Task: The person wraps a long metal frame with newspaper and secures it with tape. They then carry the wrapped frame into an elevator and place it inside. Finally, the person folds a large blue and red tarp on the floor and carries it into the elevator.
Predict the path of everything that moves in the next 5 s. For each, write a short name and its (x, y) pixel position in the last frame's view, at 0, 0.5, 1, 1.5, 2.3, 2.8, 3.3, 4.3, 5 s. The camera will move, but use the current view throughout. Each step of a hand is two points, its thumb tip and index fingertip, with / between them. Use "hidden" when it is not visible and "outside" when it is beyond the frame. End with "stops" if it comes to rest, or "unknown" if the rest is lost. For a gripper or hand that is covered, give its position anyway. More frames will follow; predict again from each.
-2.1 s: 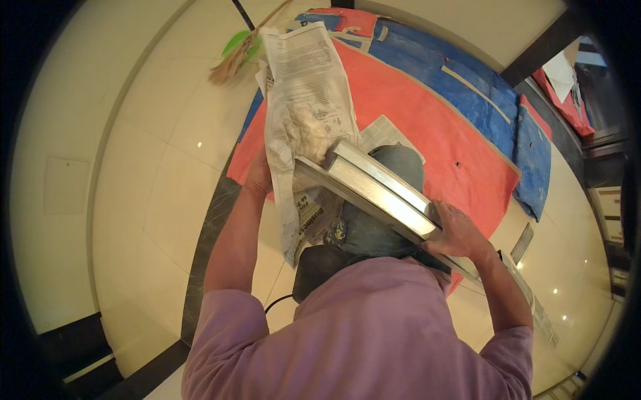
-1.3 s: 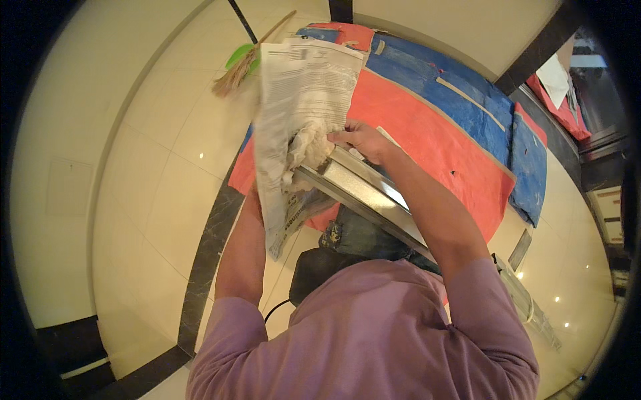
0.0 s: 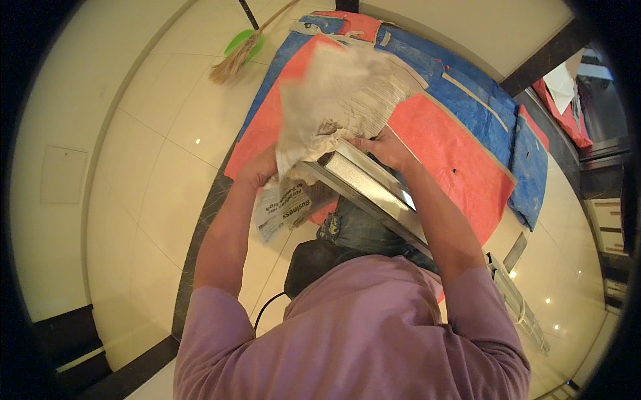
newspaper wrapping sheet: (325, 115) (348, 148) (349, 177) (338, 174) (362, 158) (366, 189) (335, 168) (332, 157) (333, 158)
right hand: (351, 143)/(349, 128) (452, 53)/(445, 46) (329, 165)/(341, 140) (335, 167)/(352, 138) (354, 190)/(353, 157) (406, 197)/(413, 172) (341, 195)/(369, 154) (351, 192)/(373, 159) (345, 198)/(363, 166)

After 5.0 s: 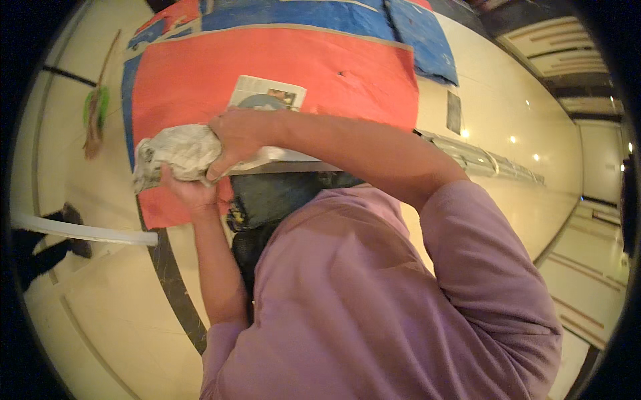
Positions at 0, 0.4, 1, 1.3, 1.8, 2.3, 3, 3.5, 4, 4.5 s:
newspaper wrapping sheet: (182, 152) (196, 150) (179, 163) (184, 157) (167, 160) (146, 162) (154, 160) (161, 158) (166, 157) (174, 154)
roll of masking tape: hidden (391, 173) (387, 193) (386, 172) (184, 140) (188, 144) (202, 125) (202, 117) (212, 109) (216, 117)
left hand: (162, 163)/(175, 136) (157, 165)/(165, 139) (145, 176)/(153, 152) (145, 172)/(158, 144) (157, 167)/(170, 140) (190, 155)/(179, 144) (188, 163)/(181, 161) (199, 168)/(192, 161) (206, 174)/(198, 154) (207, 180)/(202, 154)
right hand: (218, 180)/(221, 133) (399, 202)/(397, 203) (385, 210)/(385, 203) (376, 202)/(377, 187) (199, 160)/(190, 141) (200, 154)/(197, 139) (202, 114)/(201, 108) (203, 111)/(203, 109) (208, 101)/(203, 98) (216, 116)/(209, 116)

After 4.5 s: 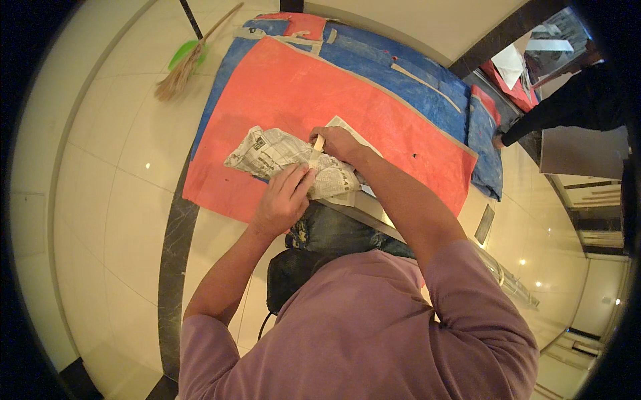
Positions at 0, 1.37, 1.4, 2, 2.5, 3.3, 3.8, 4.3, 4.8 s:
roll of masking tape: (319, 144) hidden hidden (260, 222) (320, 143) (315, 143) (289, 190) (328, 131) (312, 140)
left hand: (300, 193)/(312, 171) (302, 186)/(299, 170) (299, 187)/(297, 173) (268, 233)/(260, 218) (313, 155)/(299, 158) (301, 176)/(299, 169) (282, 190)/(278, 190) (270, 185)/(273, 182) (294, 163)/(301, 160)
right hand: (319, 142)/(313, 139) (310, 155)/(301, 148) (310, 155)/(301, 147) (303, 180)/(302, 145) (332, 136)/(321, 126) (317, 144)/(307, 137) (293, 193)/(286, 164) (327, 125)/(327, 133) (314, 142)/(322, 143)

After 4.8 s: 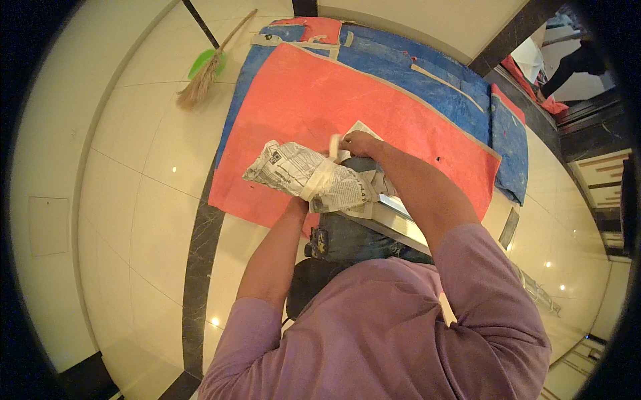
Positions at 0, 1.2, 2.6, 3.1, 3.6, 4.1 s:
newspaper wrapping sheet: (306, 175) (306, 175) (306, 175) (306, 175) (297, 165) (297, 161)
roll of masking tape: (335, 147) (339, 148) (290, 232) (329, 144) stops
left hand: (317, 169)/(325, 167) (311, 176)/(320, 176) (282, 235)/(286, 219) (306, 153)/(301, 127) (327, 192)/(321, 168) (326, 187)/(322, 166)
right hand: (336, 149)/(345, 149) (342, 144)/(344, 149) (353, 160)/(345, 139) (332, 146)/(329, 155) (328, 159)/(332, 155) (319, 158)/(326, 154)

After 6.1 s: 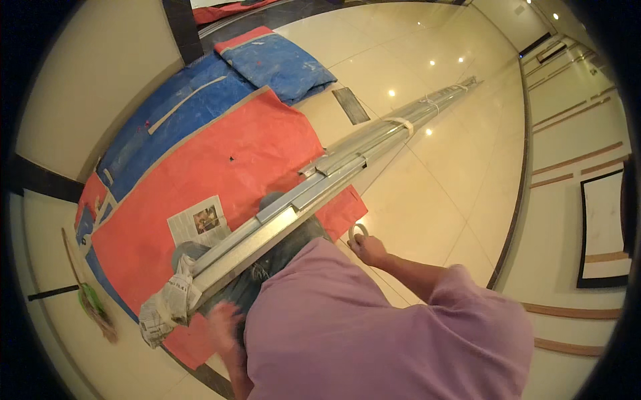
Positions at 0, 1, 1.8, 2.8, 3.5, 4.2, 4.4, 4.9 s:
bundle of long metal frame rails: (329, 175) (365, 174) outside outside (435, 14) outside outside (462, 24)
newspaper wrapping sheet: (168, 303) (185, 336) hidden hidden hidden hidden hidden hidden
left hand: (236, 311)/(228, 306) (222, 313)/(224, 292) (282, 7)/outside unknown
right hand: (348, 243)/(356, 247) (397, 171)/(364, 155) (484, 13)/outside (476, 8)/(469, 17) (472, 58)/(478, 77) unknown

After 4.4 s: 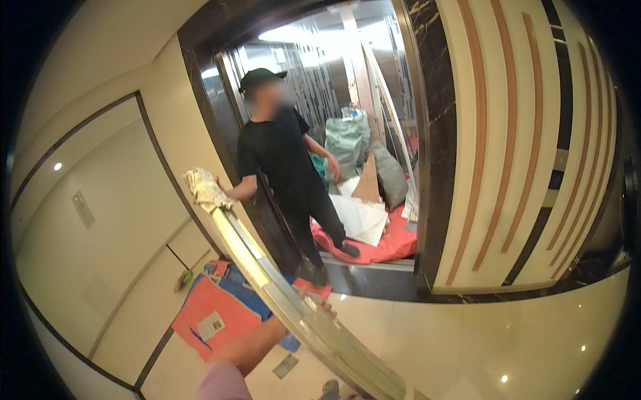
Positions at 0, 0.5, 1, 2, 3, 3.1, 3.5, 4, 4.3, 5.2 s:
bundle of long metal frame rails: (316, 330) (345, 340) (353, 334) (331, 377) (362, 280) (359, 267) (345, 252) (345, 208) (342, 200) (342, 173)
newspaper wrapping sheet: (206, 189) (219, 179) (251, 167) hidden (321, 127) (318, 127) (317, 122) (316, 117) (327, 117) (325, 97)
left hand: (308, 289)/(320, 304) (308, 311)/(332, 309) (349, 376)/(374, 372) outside (353, 336)/(369, 344) (347, 319)/(367, 328) (343, 265)/(361, 275) (342, 234)/(357, 241) (341, 224)/(355, 232) (336, 181)/(349, 187)

